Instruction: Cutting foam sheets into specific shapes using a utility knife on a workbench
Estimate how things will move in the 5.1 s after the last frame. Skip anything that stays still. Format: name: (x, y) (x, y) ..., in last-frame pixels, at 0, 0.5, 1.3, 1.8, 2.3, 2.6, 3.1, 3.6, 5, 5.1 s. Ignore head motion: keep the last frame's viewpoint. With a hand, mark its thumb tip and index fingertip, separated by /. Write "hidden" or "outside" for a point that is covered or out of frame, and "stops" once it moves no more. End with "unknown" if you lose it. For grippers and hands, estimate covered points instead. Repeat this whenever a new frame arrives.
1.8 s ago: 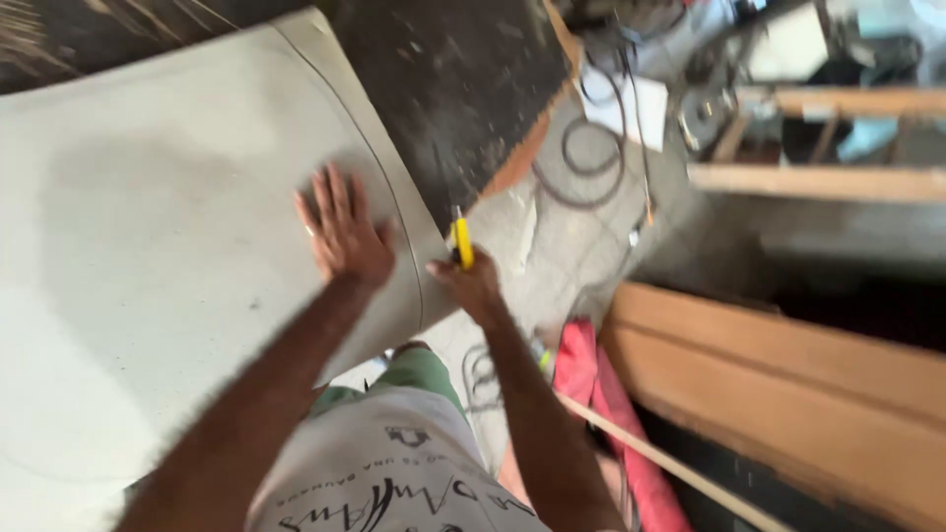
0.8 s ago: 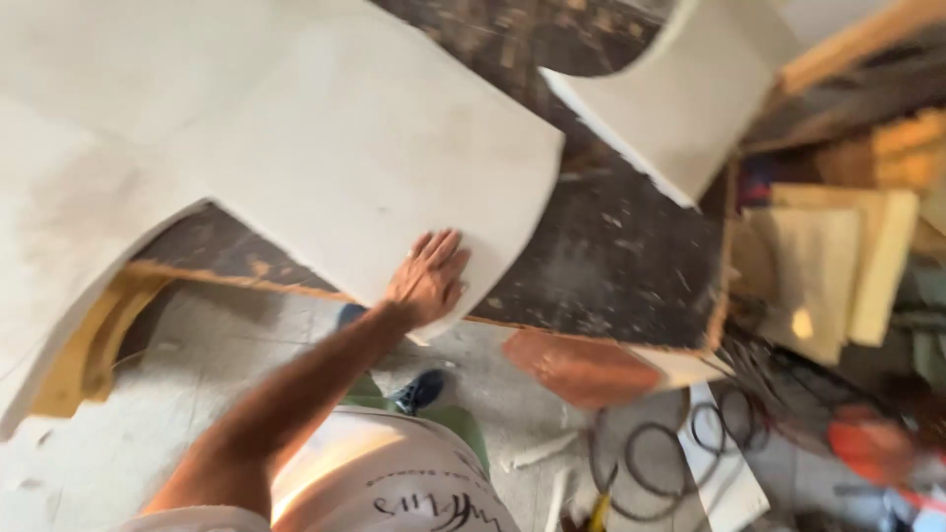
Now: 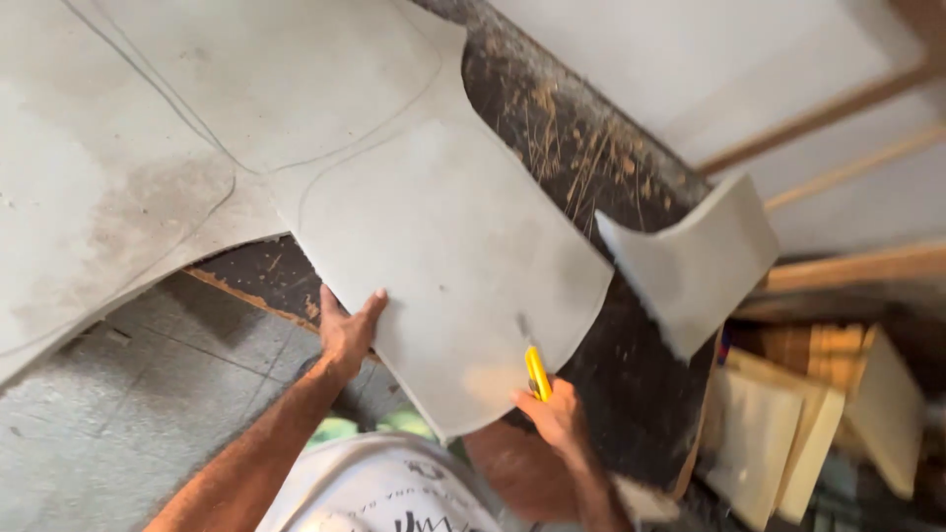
yellow utility knife: (535, 366) (578, 283) (310, 516) (433, 331) (313, 259) (203, 216) (54, 201) (53, 205) (97, 210) (107, 213)
white foam sheet with torn holes: (281, 177) (319, 237) (278, 238) (215, 221) (233, 210) (222, 222) (223, 238) (255, 254) stops
left hand: (386, 285)/(328, 278) (404, 351)/(375, 337) (102, 257)/(83, 221) (129, 272)/(112, 254) (107, 156)/(77, 176) (56, 197)/(65, 225) (73, 221)/(87, 228) (59, 225)/(72, 225) (59, 237)/(71, 242) (70, 232)/(75, 238)
right hand: (519, 391)/(538, 388) (566, 317)/(577, 309) outside (414, 355)/(422, 352) (320, 276)/(311, 270) (212, 223)/(201, 194) (106, 199)/(50, 196) (86, 200)/(44, 203) (128, 211)/(97, 213) (141, 209)/(103, 210)

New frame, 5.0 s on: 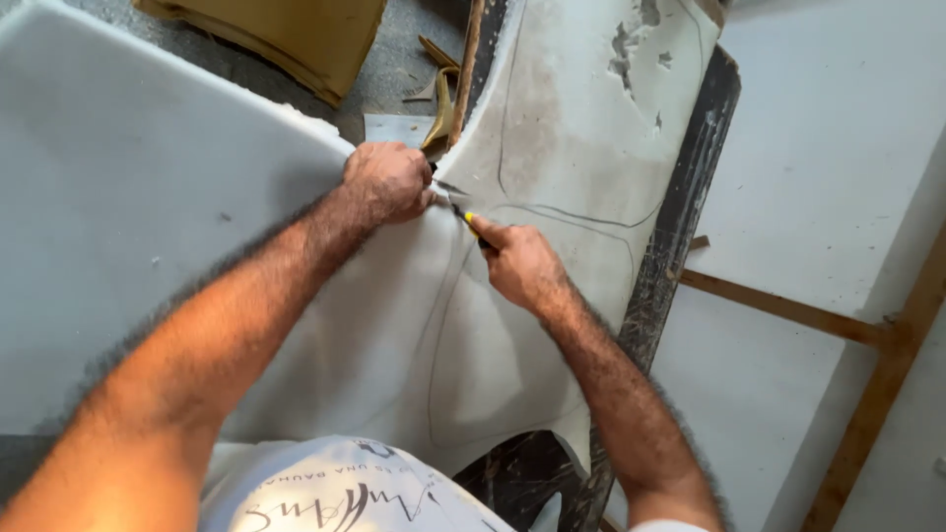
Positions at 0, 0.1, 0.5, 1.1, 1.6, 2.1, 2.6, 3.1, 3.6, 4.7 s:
yellow utility knife: (470, 220) (469, 227) (461, 229) (436, 225) (438, 245) (426, 238) (427, 254) (413, 313) (392, 371) (412, 279)
left hand: (431, 191)/(421, 189) (434, 192)/(422, 183) (432, 214)/(413, 188) (416, 217)/(411, 206) (413, 220)/(404, 206) (406, 224)/(397, 214) (397, 222)/(393, 214) (388, 219)/(379, 206) (393, 215)/(373, 180) (385, 215)/(367, 202)
right hand: (483, 251)/(466, 218) (486, 257)/(470, 222) (481, 266)/(467, 230) (450, 252)/(433, 220) (447, 274)/(432, 241) (435, 270)/(426, 237) (432, 292)/(428, 257) (409, 353)/(412, 315) (382, 410)/(397, 378) (404, 322)/(415, 282)

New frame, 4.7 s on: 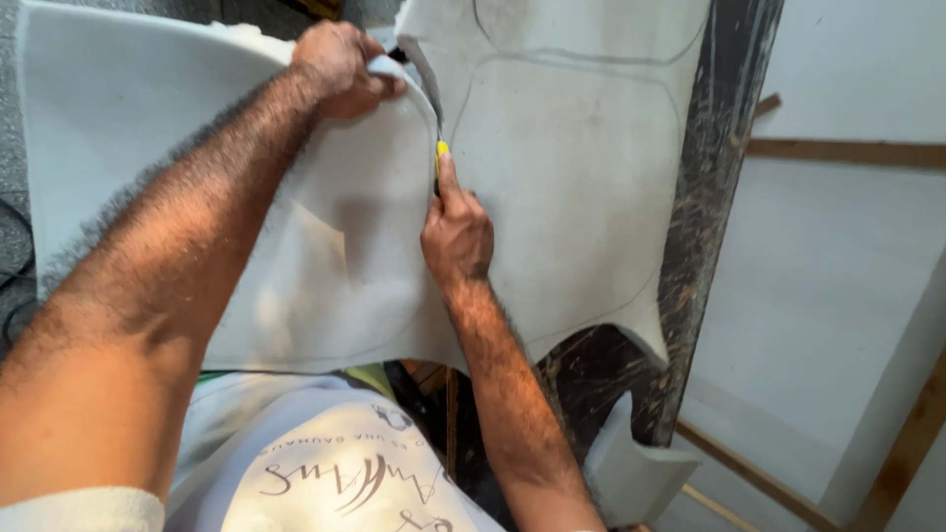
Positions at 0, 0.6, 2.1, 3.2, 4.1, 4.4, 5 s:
yellow utility knife: (442, 154) (447, 212) (427, 162) (516, 320) (441, 310) (434, 299) (427, 334)
rounded white foam panel: hidden hidden hidden (299, 262) (232, 169) (236, 171) (243, 176)
left hand: (403, 90)/(381, 80) (401, 94)/(377, 69) (369, 99)/(354, 97) (414, 218)/(388, 163) (384, 292)/(468, 230) stops
right hand: (442, 206)/(446, 156) (445, 262)/(458, 219) (425, 212)/(432, 165) (501, 342)/(527, 323) (441, 351)/(445, 321) (436, 340)/(435, 303) (419, 380)/(429, 343)

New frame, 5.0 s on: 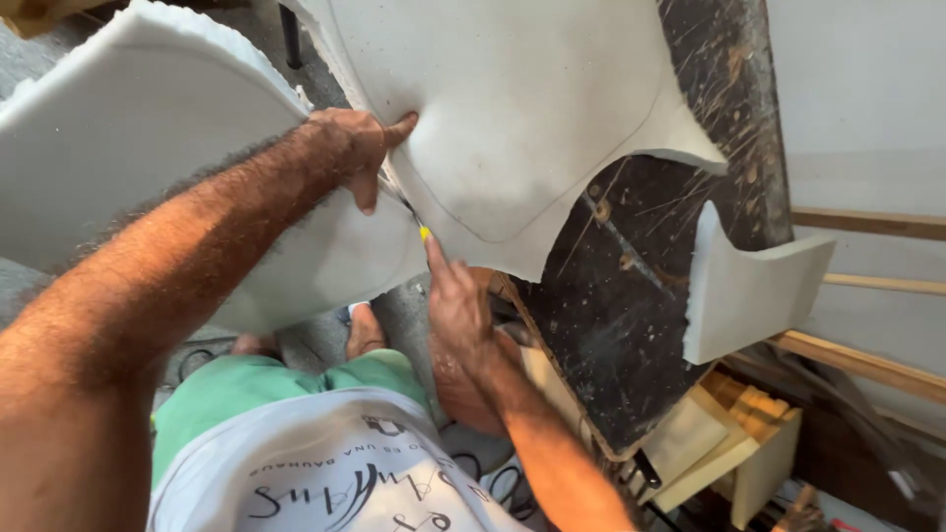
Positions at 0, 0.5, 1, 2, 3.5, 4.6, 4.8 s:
yellow utility knife: (424, 232) (461, 339) (642, 306) (608, 192) (618, 183) (622, 84) (623, 91)
white foam sheet with torn holes: (488, 111) (489, 90) (557, 63) outside stops
rounded white foam panel: (185, 170) (257, 168) (469, 216) (475, 195) (475, 195) (464, 226) (485, 233)
left hand: (366, 213)/(419, 115) (404, 186)/(459, 90) (593, 139)/(606, 108) (596, 166)/(607, 106) (587, 170)/(601, 108) (598, 195)/(568, 157) (617, 218)/(572, 180)
right hand: (439, 277)/(430, 240) (463, 365)/(473, 334) (627, 325)/(656, 308) (610, 224)/(618, 195) (626, 214)/(631, 186) (593, 106)/(627, 68) (595, 112)/(630, 86)

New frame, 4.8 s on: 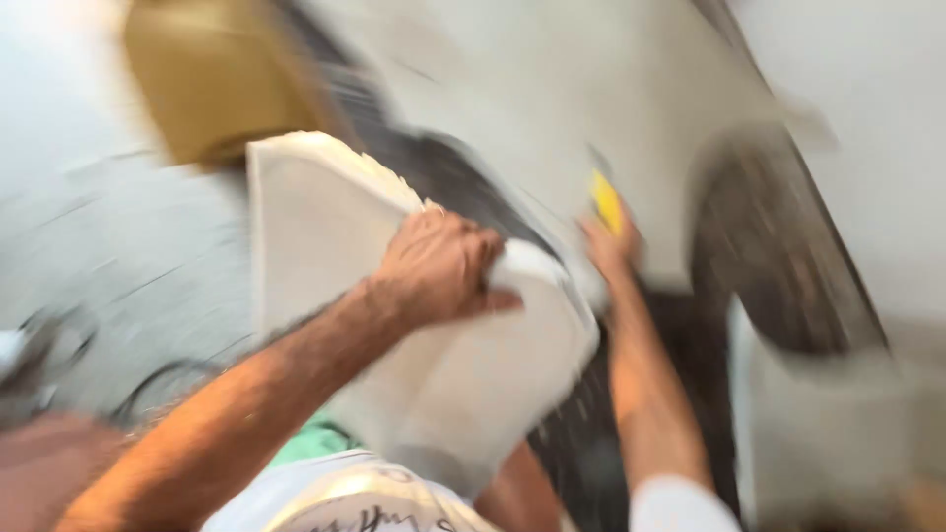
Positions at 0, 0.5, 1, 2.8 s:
yellow utility knife: (606, 199) (567, 233) (528, 265) outside
rounded white foam panel: (414, 318) outside hidden hidden
left hand: (516, 307)/(477, 271) outside outside unknown

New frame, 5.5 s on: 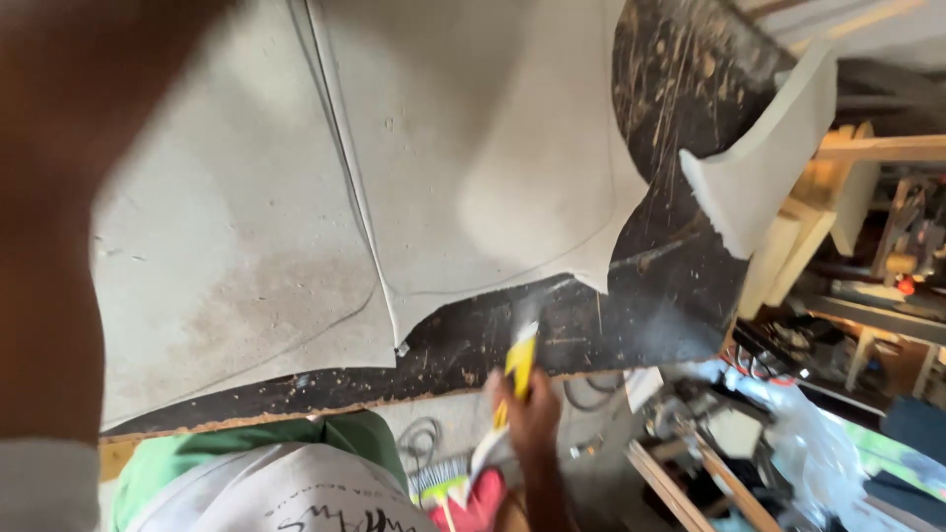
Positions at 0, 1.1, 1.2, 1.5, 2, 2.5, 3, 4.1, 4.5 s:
yellow utility knife: (517, 369) (858, 379) (886, 380) (740, 356) (751, 369) (622, 311) (389, 341) (345, 396) (369, 379)
white foam sheet with torn holes: (251, 214) (297, 109) (337, 121) (431, 195) (393, 163) (314, 208) (280, 212) (344, 314) (344, 314)
white foam panel with pointed corners: (488, 140) (769, 282) (793, 295) (673, 292) (667, 303) (665, 315) stops

